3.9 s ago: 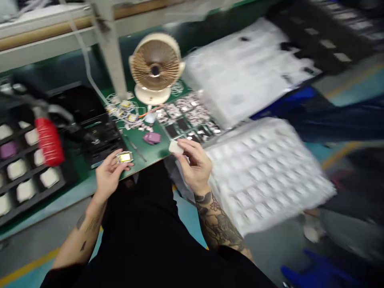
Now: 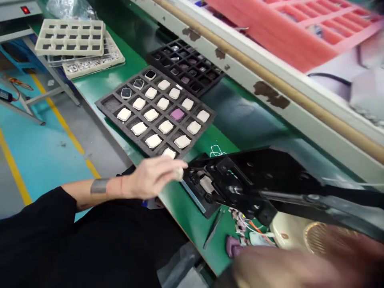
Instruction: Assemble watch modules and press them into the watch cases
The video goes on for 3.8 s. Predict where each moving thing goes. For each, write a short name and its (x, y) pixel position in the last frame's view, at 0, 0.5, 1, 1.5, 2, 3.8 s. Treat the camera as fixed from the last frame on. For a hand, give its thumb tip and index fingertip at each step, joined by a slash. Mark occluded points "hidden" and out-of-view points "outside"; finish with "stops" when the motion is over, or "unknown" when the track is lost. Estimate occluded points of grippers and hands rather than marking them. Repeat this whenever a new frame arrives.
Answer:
closed cream watch case: (179, 173) (120, 106) (116, 104) (114, 105) (81, 99) hidden
grey foam tray of cream watch cases: (156, 114) (156, 114) (159, 119) (157, 119) (127, 120) hidden
dark foam tray of black-screen watches: (185, 66) (185, 66) (185, 66) (185, 66) (185, 66) (161, 128)
cream watch case with yellow battery: (126, 93) (126, 93) (126, 93) (127, 91) (98, 86) hidden
cream watch case with yellow battery: (139, 83) (139, 83) (139, 83) (140, 80) (114, 78) hidden
left hand: (177, 172)/(184, 167) (119, 104)/(121, 96) (121, 103)/(122, 99) (118, 94)/(117, 101) unknown

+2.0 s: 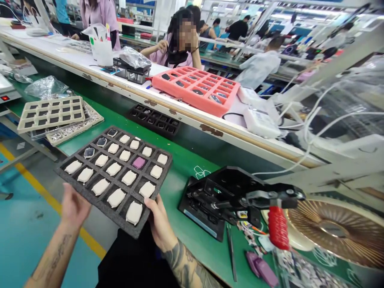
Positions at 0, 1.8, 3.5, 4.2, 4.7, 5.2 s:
closed cream watch case: (73, 167) hidden (104, 155) hidden hidden hidden
grey foam tray of cream watch cases: (117, 170) hidden (154, 156) stops
dark foam tray of black-screen watches: (155, 119) (151, 172) hidden hidden hidden hidden
black tweezers: (232, 252) (232, 252) (232, 252) (232, 252) (262, 280) (250, 282)
cream watch case with yellow battery: (89, 152) hidden (118, 142) (168, 194) (228, 256) (222, 250)
cream watch case with yellow battery: (101, 142) hidden (129, 131) hidden hidden hidden
right hand: (145, 198)/(147, 188) (133, 197)/(130, 191) (199, 237)/(206, 222) (246, 280)/(237, 258) (263, 274)/(257, 263) (240, 267)/(237, 258)

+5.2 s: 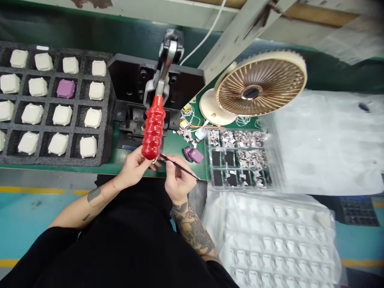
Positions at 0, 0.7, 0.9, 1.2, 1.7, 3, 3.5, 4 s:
black tweezers: (180, 167) (183, 169) (186, 162) (183, 171) (214, 176) (171, 153) stops
cream watch case with yellow battery: (154, 159) (148, 155) (149, 156) (149, 151) (151, 151) (156, 155) (157, 155) (156, 159)
left hand: (157, 157)/(158, 150) (156, 159)/(159, 148) (156, 159)/(160, 148) (154, 156)/(155, 144) (155, 151)/(154, 144) (157, 158)/(153, 151) (157, 158)/(153, 153) (159, 162)/(159, 157)
right hand: (168, 164)/(166, 158) (168, 163)/(166, 159) (171, 158)/(168, 155) (175, 168)/(174, 163) (224, 179)/(217, 179) (225, 137)/(220, 135) (222, 135)/(215, 135) (222, 135)/(219, 134)

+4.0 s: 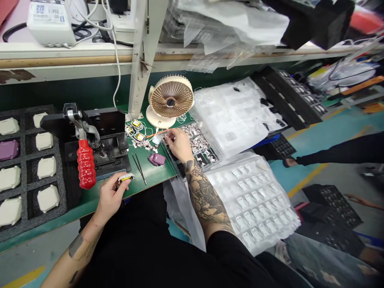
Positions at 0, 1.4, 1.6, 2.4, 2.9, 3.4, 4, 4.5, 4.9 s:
cream watch case with yellow battery: hidden hidden hidden hidden hidden hidden hidden (103, 163) (112, 167)
red-handled press lever: (86, 165) (86, 165) (86, 165) (86, 165) (86, 165) (86, 165) (96, 157) (104, 109) (111, 60)
cream watch case with yellow battery: (125, 178) (126, 178) (124, 181) (126, 177) (124, 182) (119, 181) (104, 181) (89, 184) (91, 185)
cream watch back cover: hidden hidden hidden (243, 190) (124, 180) (119, 180) (104, 180) (88, 182) (91, 184)
left hand: (128, 180)/(128, 175) (129, 180)/(129, 178) (129, 182)/(127, 178) (133, 184)/(125, 168) (127, 188)/(123, 171) (116, 184)/(119, 176) (100, 183)/(104, 178) (86, 189)/(83, 177) (94, 190)/(87, 177)
right hand: (169, 137)/(167, 137) (140, 178)/(136, 168) (177, 170)/(176, 164) (254, 195)/(248, 184) (129, 186)/(122, 179) (123, 181)/(120, 178) (96, 191)/(97, 150) unknown

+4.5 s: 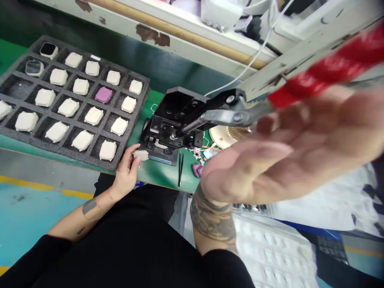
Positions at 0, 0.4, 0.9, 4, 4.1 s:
cream watch case with yellow battery: (161, 146) (169, 154) (180, 165) hidden hidden
red-handled press lever: (257, 107) (326, 59) stops
black tweezers: (181, 169) (181, 169) hidden (219, 186) (220, 187)
cream watch case with yellow battery: (141, 155) (143, 158) (160, 148) hidden hidden
cream watch back cover: (141, 154) (143, 157) (160, 147) hidden hidden
left hand: (138, 158)/(138, 147) (144, 163)/(142, 149) (160, 151)/(157, 147) unknown

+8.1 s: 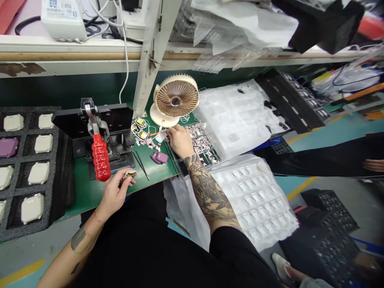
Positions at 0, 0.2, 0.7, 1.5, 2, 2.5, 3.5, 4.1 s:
cream watch case with yellow battery: (130, 174) (130, 174) (128, 176) (128, 178) (125, 180) (129, 179) (131, 176) (127, 179)
cream watch back cover: hidden hidden hidden hidden hidden hidden (161, 176) (126, 177)
left hand: (130, 178)/(133, 171) (131, 177)/(133, 171) (131, 178)/(132, 175) (134, 179)/(134, 179) (132, 178)/(127, 186) (134, 182)/(128, 177) (136, 182)/(130, 166) (126, 184)/(126, 170)
right hand: (171, 133)/(168, 134) (170, 134)/(166, 134) (165, 152)/(163, 147) (133, 173)/(130, 172) (130, 186)/(124, 178) (182, 179)/(185, 168) (164, 182)/(165, 173) (133, 180)/(130, 171)

